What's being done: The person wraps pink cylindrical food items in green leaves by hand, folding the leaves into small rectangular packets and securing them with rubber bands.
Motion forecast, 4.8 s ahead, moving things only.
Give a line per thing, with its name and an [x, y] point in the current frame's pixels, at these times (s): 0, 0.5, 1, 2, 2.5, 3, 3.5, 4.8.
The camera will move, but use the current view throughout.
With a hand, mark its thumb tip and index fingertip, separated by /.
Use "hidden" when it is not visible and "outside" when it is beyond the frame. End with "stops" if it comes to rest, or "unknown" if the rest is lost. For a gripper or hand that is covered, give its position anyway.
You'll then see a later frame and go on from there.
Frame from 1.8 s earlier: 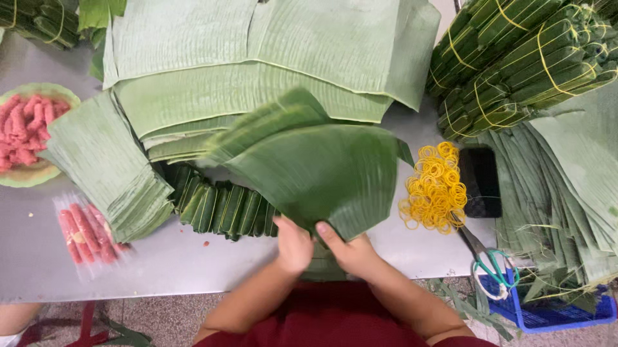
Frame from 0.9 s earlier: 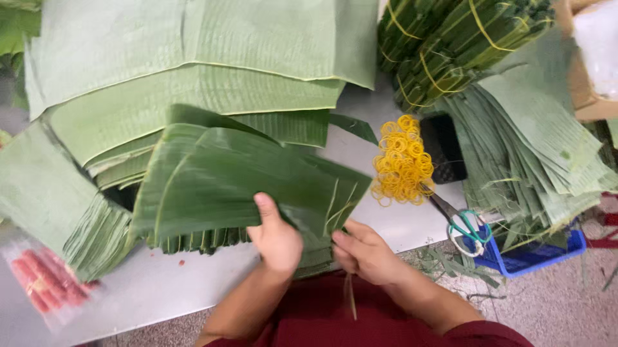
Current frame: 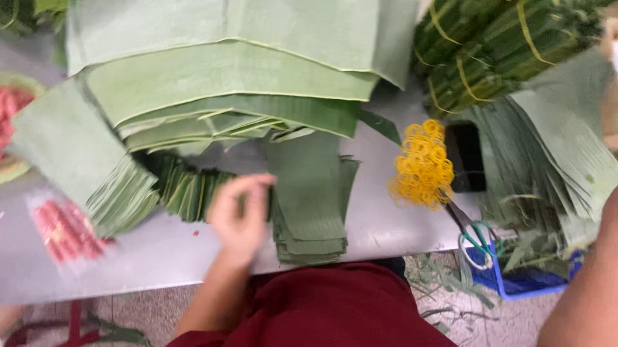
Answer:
large pale banana leaf: [261, 24] [261, 24] [206, 34] [316, 59] [252, 125] [301, 21] [276, 60] [276, 60]
banana leaf wrapper: hidden hidden hidden [50, 206] [118, 144] outside [131, 187] [311, 216]
left hand: [262, 186]/[263, 180] [164, 65]/[147, 46] [244, 84]/[236, 82] [83, 196]/[89, 191] [216, 168]/[217, 160] outside [179, 198]/[168, 185] [254, 212]/[252, 201]
right hand: [583, 180]/[591, 191] [425, 112]/[436, 95] [312, 152]/[301, 148] [343, 112]/[337, 137] [298, 155]/[291, 160] [288, 46]/[283, 71] [249, 242]/[220, 219] [328, 221]/[350, 180]

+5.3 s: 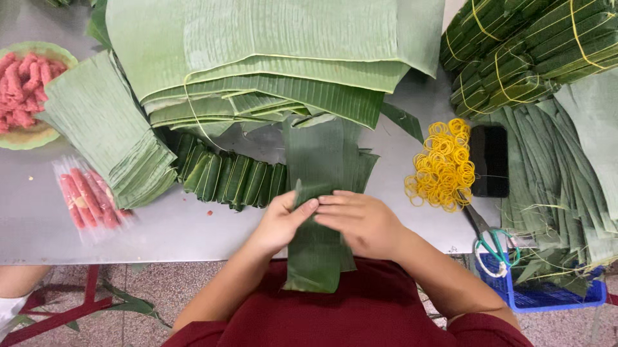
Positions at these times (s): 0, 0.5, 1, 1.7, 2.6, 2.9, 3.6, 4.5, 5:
banana leaf wrapper: [317, 227] [318, 225] [315, 201] [315, 202] [316, 205] [317, 204] [317, 201] [322, 215] [323, 200]
pink sausage in plastic: hidden hidden [70, 192] [90, 172] [314, 206] [314, 204] hidden hidden hidden
pink sausage in plastic: hidden hidden [83, 194] [122, 141] [127, 127] stops
left hand: [310, 199]/[323, 200] [271, 222]/[271, 208] [72, 190]/[59, 196] [101, 165]/[95, 164] [296, 206]/[288, 213] [311, 225]/[307, 206] [312, 200]/[309, 188] [306, 246]/[317, 231] [317, 202]/[311, 175]
right hand: [343, 223]/[321, 214] [332, 216]/[325, 207] [315, 223]/[303, 211] [308, 222]/[305, 208] [330, 206]/[342, 209] [328, 230]/[322, 207] [326, 200]/[324, 189] [333, 231]/[325, 210] [330, 220]/[327, 202]

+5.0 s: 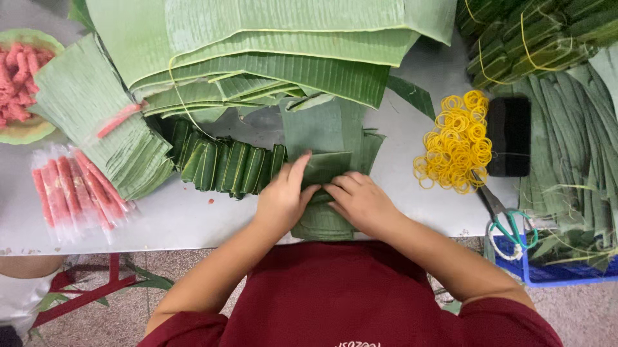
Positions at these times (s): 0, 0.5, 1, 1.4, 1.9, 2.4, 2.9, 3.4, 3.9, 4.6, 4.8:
banana leaf wrapper: [323, 188] [322, 183] [319, 166] [318, 145] [318, 130] [327, 173] [331, 179] [341, 186] [354, 202] [348, 193] [361, 194]
left hand: [317, 191]/[309, 163] [314, 195]/[313, 185] [316, 169]/[311, 159] [316, 153]/[312, 139] [314, 148]/[312, 122] [326, 177]/[330, 156] [337, 187]/[340, 161] [344, 205]/[342, 153] [334, 190]/[368, 183] [346, 234]/[365, 173] [347, 221]/[370, 171]
right hand: [332, 208]/[328, 190] [332, 200]/[330, 187] [329, 180]/[325, 164] [328, 159]/[324, 141] [333, 149]/[325, 128] [340, 167]/[330, 148] [334, 213]/[326, 173] [349, 201]/[335, 166] [341, 196]/[339, 181] [368, 173]/[357, 168] [370, 180]/[363, 172]

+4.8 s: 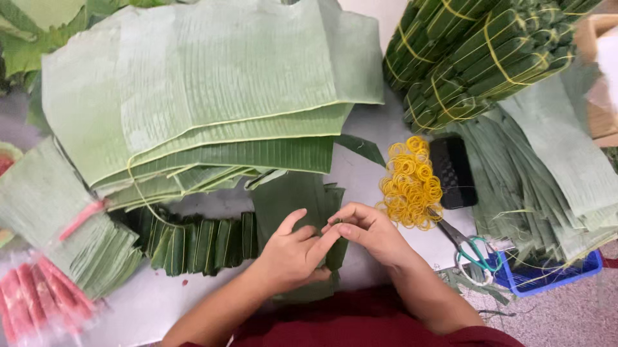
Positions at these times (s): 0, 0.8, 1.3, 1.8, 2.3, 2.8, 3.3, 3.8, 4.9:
banana leaf wrapper: [335, 246] [313, 235] [284, 210] [306, 237] [290, 219] [254, 204] [304, 228] [290, 279] hidden
yellow rubber band: hidden hidden [418, 184] [330, 232] [300, 234] [273, 235] [306, 228] [291, 279] hidden
left hand: [326, 274]/[338, 226] [323, 267]/[307, 203] [288, 239]/[280, 187] [303, 271]/[308, 207] [304, 250]/[287, 189] [260, 230]/[270, 184] [316, 256]/[285, 197] [280, 314]/[290, 247] [201, 246]/[175, 212]
right hand: [341, 230]/[334, 224] [422, 186]/[427, 183] [421, 186]/[424, 183] [346, 222]/[345, 218] [325, 250]/[322, 248] [306, 266]/[309, 257] [322, 249]/[299, 225] [309, 247]/[296, 248] [208, 259]/[225, 194]

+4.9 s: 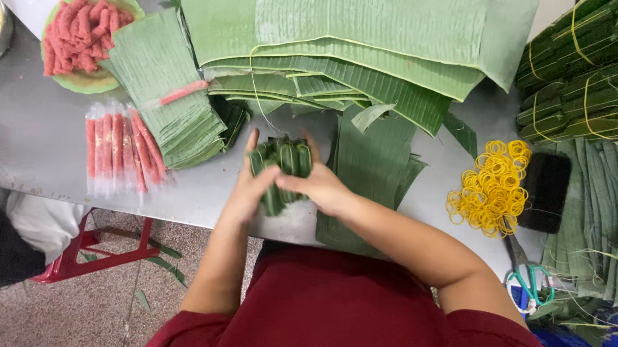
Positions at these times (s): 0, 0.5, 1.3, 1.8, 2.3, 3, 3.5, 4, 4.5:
bunch of green leaf packets: [281, 169] [372, 180] [348, 172] [348, 181] [239, 254] [235, 254] [237, 253] [242, 246] [236, 246]
left hand: [279, 169]/[256, 130] [371, 226]/[342, 140] [348, 240]/[305, 145] [340, 217]/[324, 155] [267, 263]/[203, 263] [260, 261]/[198, 253] [264, 261]/[199, 252] [268, 255]/[204, 253] [270, 256]/[205, 248]
right hand: [280, 184]/[307, 131] [364, 218]/[401, 146] [339, 232]/[371, 140] [347, 223]/[341, 152] [272, 261]/[212, 227] [495, 161]/[499, 157] [524, 172]/[528, 170] [436, 166]/[438, 161] [505, 187]/[509, 184]

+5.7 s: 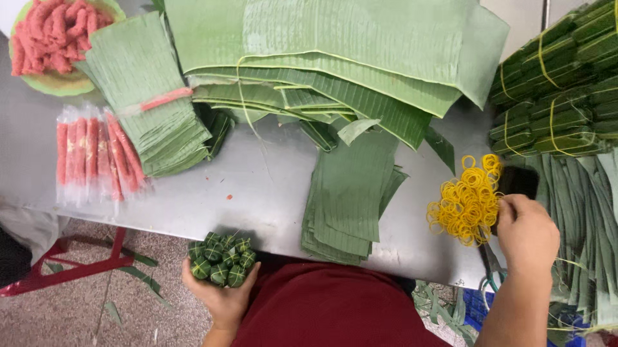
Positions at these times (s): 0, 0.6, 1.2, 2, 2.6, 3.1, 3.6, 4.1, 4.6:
bunch of green leaf packets: [222, 259] [225, 263] [215, 247] [200, 249] [197, 253] [197, 254] [355, 186] [344, 237] [492, 153]
yellow rubber band: [499, 198] [363, 225] [205, 257] [202, 257] [204, 263] [205, 267] hidden hidden hidden
left hand: [259, 266]/[191, 258] [255, 260]/[183, 248] [247, 258]/[188, 244] [233, 252]/[169, 261] [230, 251]/[168, 266] [233, 252]/[171, 260] [350, 217]/[314, 177] [341, 257]/[344, 203] [378, 199]/[404, 160]
right hand: [500, 201]/[504, 204] [181, 244]/[180, 240] [228, 261]/[229, 259] [225, 238]/[202, 236] [234, 239]/[235, 233] [241, 259]/[235, 244] [335, 226]/[373, 161] [345, 273]/[347, 215] [475, 157]/[510, 137]

